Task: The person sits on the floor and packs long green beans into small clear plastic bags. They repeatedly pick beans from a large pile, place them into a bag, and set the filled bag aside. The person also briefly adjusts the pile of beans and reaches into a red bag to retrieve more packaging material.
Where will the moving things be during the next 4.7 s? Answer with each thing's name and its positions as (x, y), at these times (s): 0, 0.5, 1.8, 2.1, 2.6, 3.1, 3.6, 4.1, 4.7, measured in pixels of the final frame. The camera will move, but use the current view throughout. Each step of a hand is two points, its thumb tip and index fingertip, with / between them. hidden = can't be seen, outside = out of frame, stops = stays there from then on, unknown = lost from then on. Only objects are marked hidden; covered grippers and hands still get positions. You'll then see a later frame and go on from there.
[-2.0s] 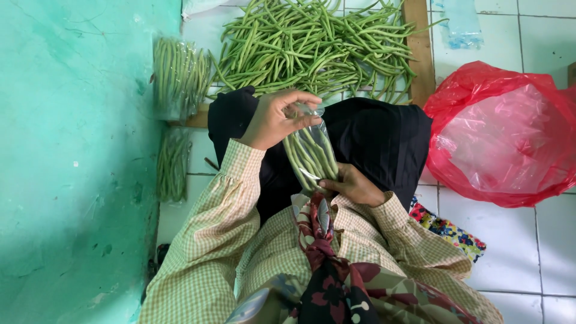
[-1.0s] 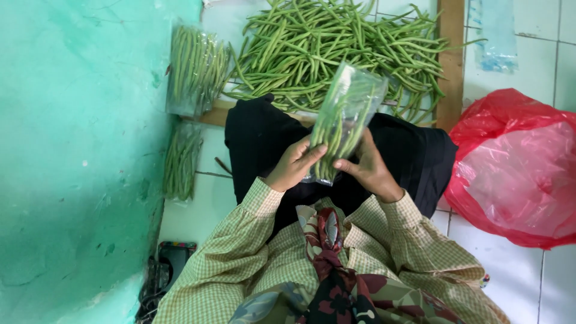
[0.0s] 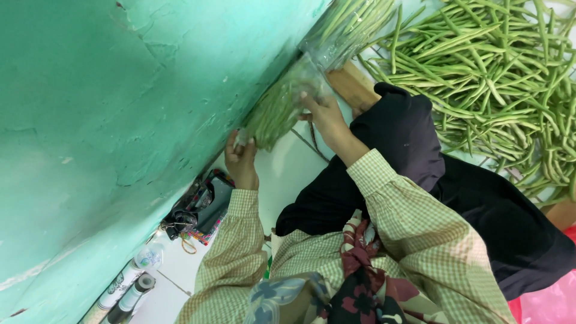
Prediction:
clear bag filled with green beans: (281, 106) (273, 102) (279, 94) stops
pile of loose green beans: (486, 81) (486, 81) (486, 81) (486, 81) (491, 90) (474, 97) (470, 96) (476, 95) (491, 89)
left hand: (251, 140)/(237, 131) (261, 126)/(241, 125) (507, 128)/(537, 100) (493, 91)/(510, 51) (514, 69)/(529, 26) (519, 66)/(516, 17) (504, 83)/(518, 39) (504, 100)/(521, 63) (536, 116)/(567, 107)
right hand: (299, 90)/(302, 88) (300, 97)/(311, 84) (529, 178)/(529, 170) (508, 173)/(512, 163) outside outside (566, 123)/outside (560, 124)/outside (562, 125)/(567, 119)

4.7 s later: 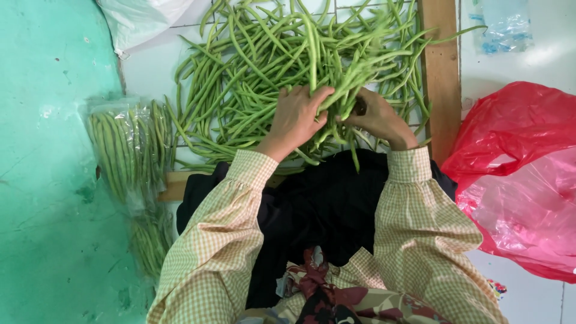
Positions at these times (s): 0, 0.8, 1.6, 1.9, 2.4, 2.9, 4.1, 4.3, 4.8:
pile of loose green beans: (306, 81) (304, 87) (300, 89) (301, 90) (299, 92) (305, 89) (307, 85) (312, 82) (315, 85)
left hand: (322, 111)/(331, 91) (296, 109)/(282, 71) (307, 110)/(321, 95) (317, 101)/(321, 61) (266, 74)/(234, 38) (259, 35)/outside (281, 61)/(280, 26) (287, 60)/(297, 24) (311, 125)/(306, 76)
right hand: (333, 119)/(339, 102) (340, 93)/(354, 59) (364, 95)/(363, 79) (369, 86)/(379, 65) (359, 103)/(369, 73) (359, 96)/(370, 72) (357, 103)/(367, 75) (365, 109)/(380, 78) (339, 149)/(343, 130)

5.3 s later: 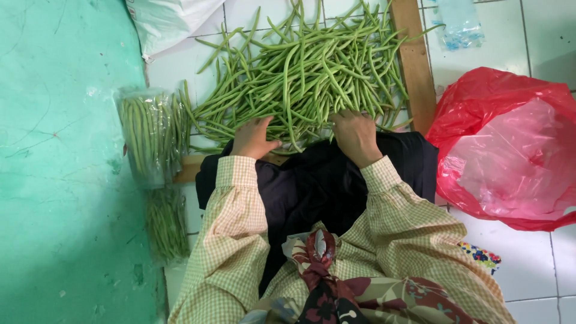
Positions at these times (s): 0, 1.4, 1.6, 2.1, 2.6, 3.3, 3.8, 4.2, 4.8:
open red plastic bag of packaging: (506, 148) (506, 148) (506, 148) (506, 148) (506, 148) (494, 158) (490, 157) (509, 158) (511, 154)
small clear plastic bag: hidden hidden hidden hidden hidden hidden (466, 172) (563, 181) (370, 152)
left hand: (282, 141)/(272, 117) (288, 146)/(286, 135) (294, 149)/(298, 133) (293, 132)/(298, 121) (363, 148)/(366, 129) (442, 198)/(442, 176) (442, 197)/(443, 179) (445, 205)/(441, 189) (368, 170)/(366, 132)
right hand: (335, 128)/(333, 122) (333, 130)/(331, 123) (349, 117)/(346, 110) (388, 141)/(399, 118) (435, 192)/(456, 180) (449, 203)/(451, 194) (455, 175)/(456, 171) outside/(566, 181) (388, 155)/(368, 155)

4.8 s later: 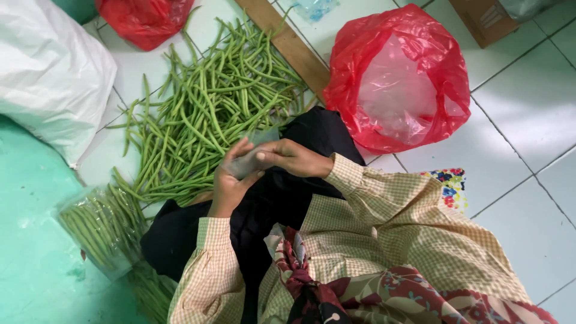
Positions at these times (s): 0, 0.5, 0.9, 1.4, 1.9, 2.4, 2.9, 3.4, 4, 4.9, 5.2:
small clear plastic bag: (251, 155) (200, 155) (180, 152) (166, 157) (189, 162) (187, 162) (194, 163) (199, 163) (180, 161) stops
long green bean: hidden hidden hidden hidden (229, 87) (192, 104) (187, 140) (202, 163) (184, 163) stops
left hand: (264, 170)/(245, 139) (184, 162)/(191, 157) (156, 161)/(158, 158) (148, 167)/(150, 161) (194, 164)/(187, 165) (200, 170)/(194, 168) (191, 168)/(189, 163) (181, 166)/(182, 166) (167, 167)/(171, 165) stops
right hand: (260, 151)/(245, 160) (195, 138)/(196, 139) (250, 129)/(251, 126) (263, 101)/(260, 95) (226, 95)/(230, 89) (190, 124)/(189, 115) (190, 150)/(186, 146) (199, 140)/(197, 135) (261, 138)/(259, 135) (275, 87)/(279, 85) (266, 100)/(270, 96)

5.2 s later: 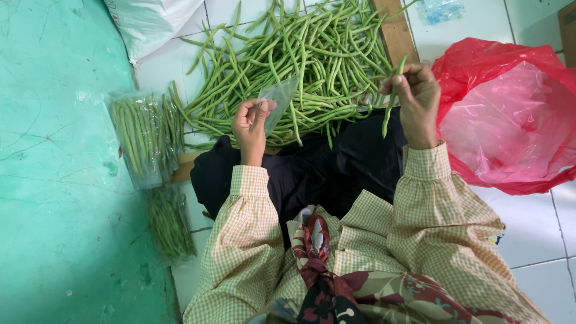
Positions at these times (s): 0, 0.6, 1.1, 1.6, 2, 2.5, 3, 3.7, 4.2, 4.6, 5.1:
small clear plastic bag: (277, 101) (281, 103) (287, 107) (288, 107) (286, 109) (278, 101) (279, 100) (280, 100) (281, 102) (289, 104) (288, 107)
long green bean: (393, 95) (389, 78) (378, 64) (325, 75) (291, 102) (282, 103) (282, 103) hidden hidden hidden hidden
long green bean: hidden hidden hidden hidden hidden hidden hidden (371, 63) (358, 75) (356, 77) (348, 85)
left hand: (266, 102)/(265, 102) (272, 103)/(270, 103) (281, 111)/(275, 108) (282, 110)/(277, 107) (277, 105)/(274, 104) (268, 101)/(266, 100) (266, 101)/(265, 100) (269, 104)/(265, 102) (272, 105)/(267, 102) (279, 108)/(275, 104) (280, 109)/(277, 104)
right hand: (398, 74)/(401, 72) (383, 89)/(390, 84) (347, 74)/(360, 65) (307, 85)/(313, 75) (296, 89)/(295, 82) (325, 103)/(324, 93) (329, 108)/(328, 102) (425, 58)/(426, 56) (418, 62)/(416, 60) (413, 64)/(412, 62) (393, 70)/(395, 68)

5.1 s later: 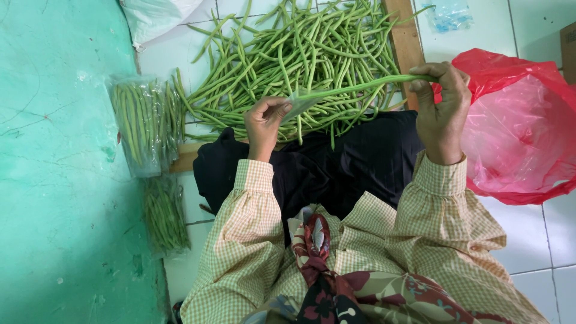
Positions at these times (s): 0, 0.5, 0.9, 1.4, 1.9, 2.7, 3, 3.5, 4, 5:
small clear plastic bag: (300, 104) (300, 107) (287, 95) (288, 95) (289, 95) (293, 99) (295, 99) (296, 99) (301, 105) (270, 90)
long green bean: (364, 86) (309, 102) (291, 98) (292, 97) (293, 97) hidden hidden hidden hidden hidden
curved green bean: hidden hidden hidden hidden (363, 75) (358, 63) (350, 64) (339, 74) (308, 107) (274, 87)
left hand: (291, 106)/(289, 101) (291, 103)/(289, 101) (275, 94)/(273, 94) (275, 95)/(272, 93) (277, 96)/(273, 93) (284, 97)/(279, 95) (285, 99)/(281, 96) (285, 99)/(281, 96) (288, 101)/(284, 98) (258, 94)/(255, 92)
right hand: (412, 74)/(413, 73) (309, 103)/(313, 96) (327, 92)/(324, 84) (328, 104)/(328, 100) (391, 77)/(391, 76) (418, 69)/(406, 76) (410, 70)/(398, 76) (391, 75)/(383, 83) (320, 109)/(322, 105) (294, 127)/(301, 113)

